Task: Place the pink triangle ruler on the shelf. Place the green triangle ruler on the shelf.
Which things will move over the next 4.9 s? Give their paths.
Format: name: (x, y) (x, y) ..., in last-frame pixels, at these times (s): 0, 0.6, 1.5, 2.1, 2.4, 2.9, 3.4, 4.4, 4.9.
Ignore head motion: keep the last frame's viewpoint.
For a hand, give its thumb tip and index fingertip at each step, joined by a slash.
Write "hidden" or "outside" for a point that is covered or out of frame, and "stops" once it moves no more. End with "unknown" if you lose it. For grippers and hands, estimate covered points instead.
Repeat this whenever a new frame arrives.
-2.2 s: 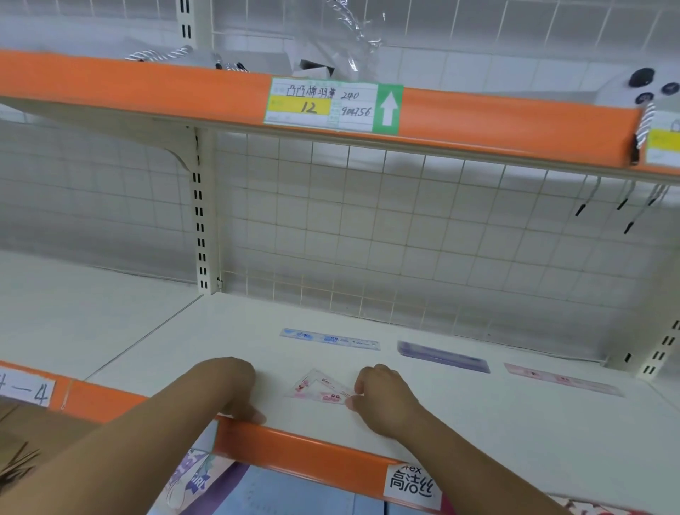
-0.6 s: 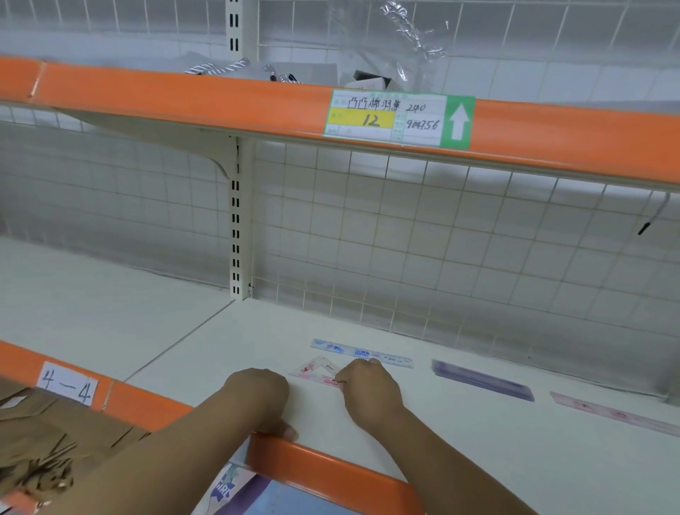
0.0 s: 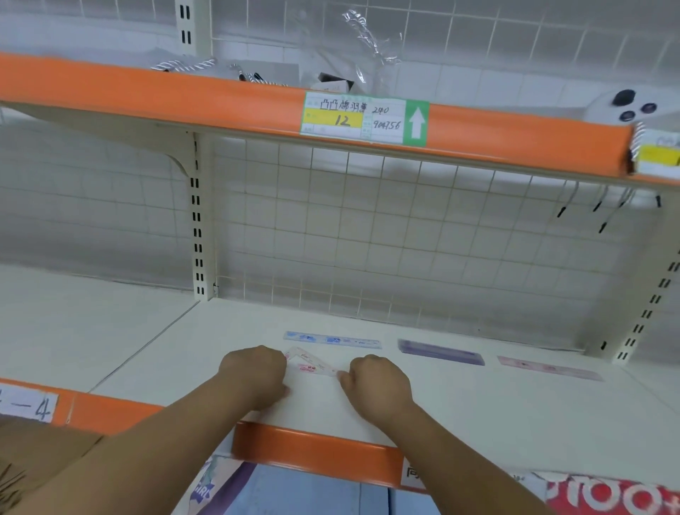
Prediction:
left hand: (291, 381)/(276, 365) (345, 384)/(333, 372) (591, 451)/(554, 431) (641, 414)/(606, 401) (660, 409)/(625, 393) outside outside outside outside
right hand: (342, 366)/(358, 383) (387, 383)/(405, 406) (642, 452)/outside (668, 414)/outside outside outside outside outside outside

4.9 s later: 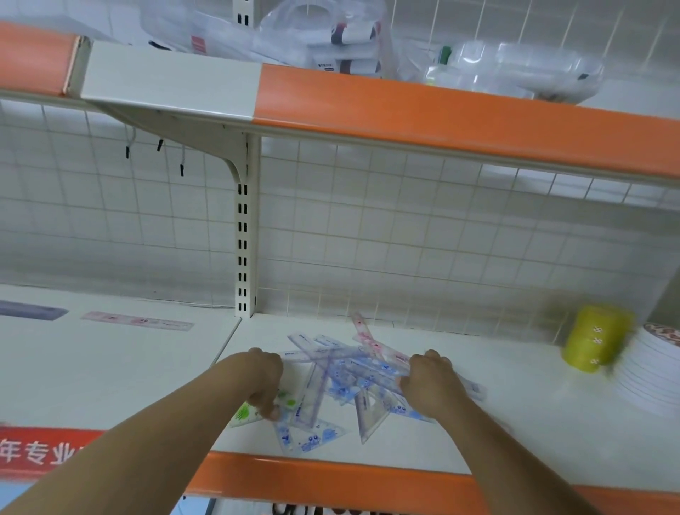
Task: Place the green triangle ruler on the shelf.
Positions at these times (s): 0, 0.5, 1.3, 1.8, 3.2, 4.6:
green triangle ruler: (258, 409) (253, 414) (251, 422) (260, 414) (265, 405) (280, 374)
blue patterned straight ruler: (377, 366) (376, 367) (374, 366) (375, 367) (375, 360) (364, 350)
left hand: (284, 411)/(273, 367) (284, 414)/(269, 380) (283, 418)/(269, 374) (260, 424)/(256, 378) (269, 406)/(264, 381) (256, 388)/(266, 353)
right hand: (404, 370)/(411, 367) (402, 375)/(404, 370) (408, 380)/(405, 373) (405, 382)/(404, 371) (408, 387)/(406, 369) (418, 386)/(409, 376)

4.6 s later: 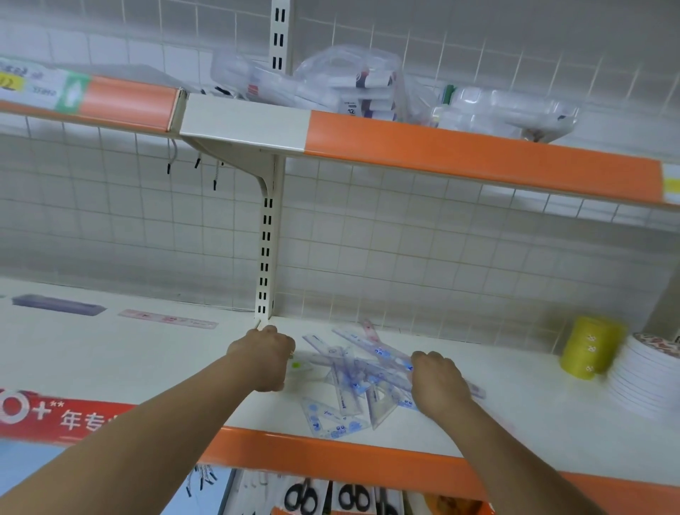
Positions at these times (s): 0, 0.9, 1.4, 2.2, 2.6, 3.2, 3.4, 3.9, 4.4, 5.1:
green triangle ruler: (300, 367) (126, 365) outside outside outside outside outside outside outside outside
blue patterned straight ruler: (375, 348) (218, 354) (25, 367) outside outside outside outside outside outside outside
left hand: (279, 378)/(287, 348) (88, 380)/(120, 342) outside outside outside outside outside outside outside outside
right hand: (424, 382)/(416, 373) (282, 366)/(270, 361) (81, 376)/(92, 373) outside outside outside outside outside outside outside

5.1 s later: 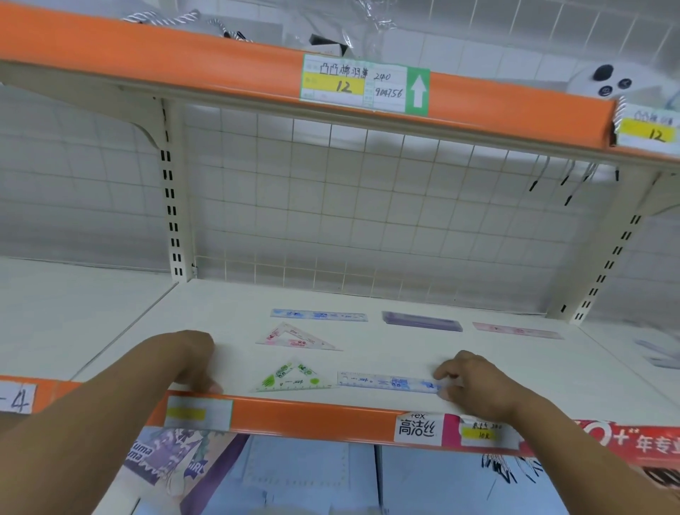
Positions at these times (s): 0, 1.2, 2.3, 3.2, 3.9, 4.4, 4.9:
blue patterned straight ruler: (391, 382) (386, 380) (326, 316) (310, 311) (311, 307) (323, 309) (323, 309)
left hand: (225, 388)/(204, 359) (224, 388)/(203, 364) (224, 390)/(202, 367) (220, 389)/(198, 369) (221, 388)/(200, 368) (220, 389)/(207, 361) (277, 387)/(268, 353)
right hand: (436, 385)/(429, 375) (435, 386)/(433, 391) (374, 326)/(364, 319) (342, 312)/(339, 308) (349, 311)/(343, 312) (329, 323)/(334, 328) (299, 382)/(319, 373)

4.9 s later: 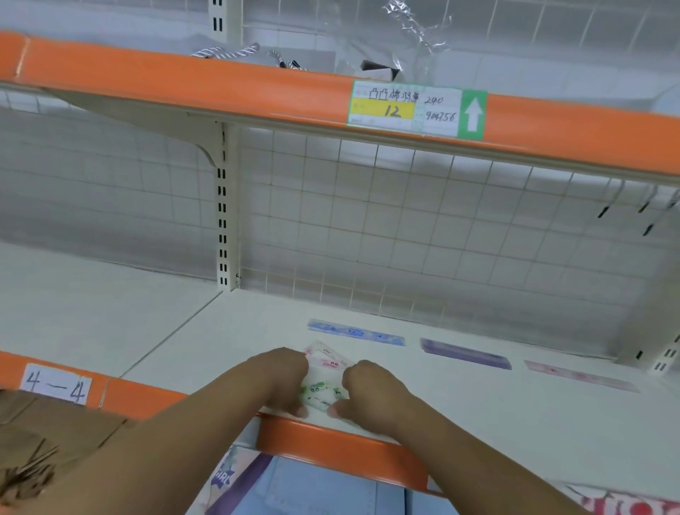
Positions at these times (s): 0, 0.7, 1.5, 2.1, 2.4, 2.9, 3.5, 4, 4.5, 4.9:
green triangle ruler: (322, 396) (322, 395) (327, 396) (329, 395) (395, 385) (428, 378) (421, 372) stops
left hand: (306, 408)/(300, 371) (298, 406)/(267, 386) (295, 406)/(272, 381) (294, 408)/(268, 388) unknown
right hand: (329, 406)/(350, 399) (327, 403)/(345, 385) (335, 393)/(357, 374) (351, 395)/(350, 387) (417, 387)/(407, 378) (459, 377)/(453, 383) (438, 372)/(442, 389) (432, 362)/(439, 381) (418, 376)/(429, 397) (465, 408)/(486, 442)

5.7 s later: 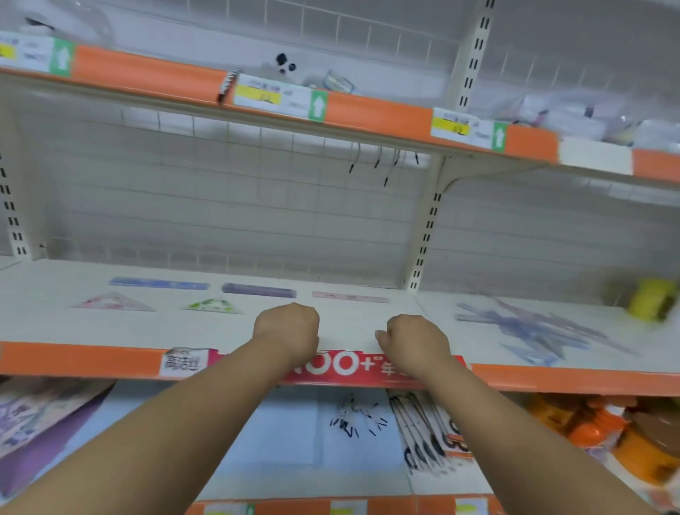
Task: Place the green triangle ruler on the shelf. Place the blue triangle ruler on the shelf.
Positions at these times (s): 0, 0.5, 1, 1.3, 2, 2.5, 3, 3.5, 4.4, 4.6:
clear straight ruler: hidden hidden hidden hidden (531, 337) (531, 337) (534, 342) (533, 340) (547, 332) (548, 332)
clear grayish triangle ruler: hidden (580, 319) (580, 319) (580, 319) (580, 319) (580, 319) (582, 314) (582, 314) (585, 312) (588, 305)
left hand: (305, 327)/(301, 327) (410, 327)/(402, 328) (465, 298)/(455, 297) (482, 298)/(474, 298) (502, 307)/(495, 306) (533, 324)/(515, 321) (540, 332)/(530, 321) (538, 330)/(529, 322) (547, 320)/(545, 313) (549, 322)/(546, 313)
right hand: (381, 327)/(398, 344) (462, 338)/(479, 350) (504, 313)/(519, 326) (521, 313)/(538, 324) (579, 317)/(571, 319) (573, 324)/(575, 325) (573, 329)/(574, 326) (574, 330)/(575, 326) (586, 321)/(587, 319) (597, 316)/(594, 319)

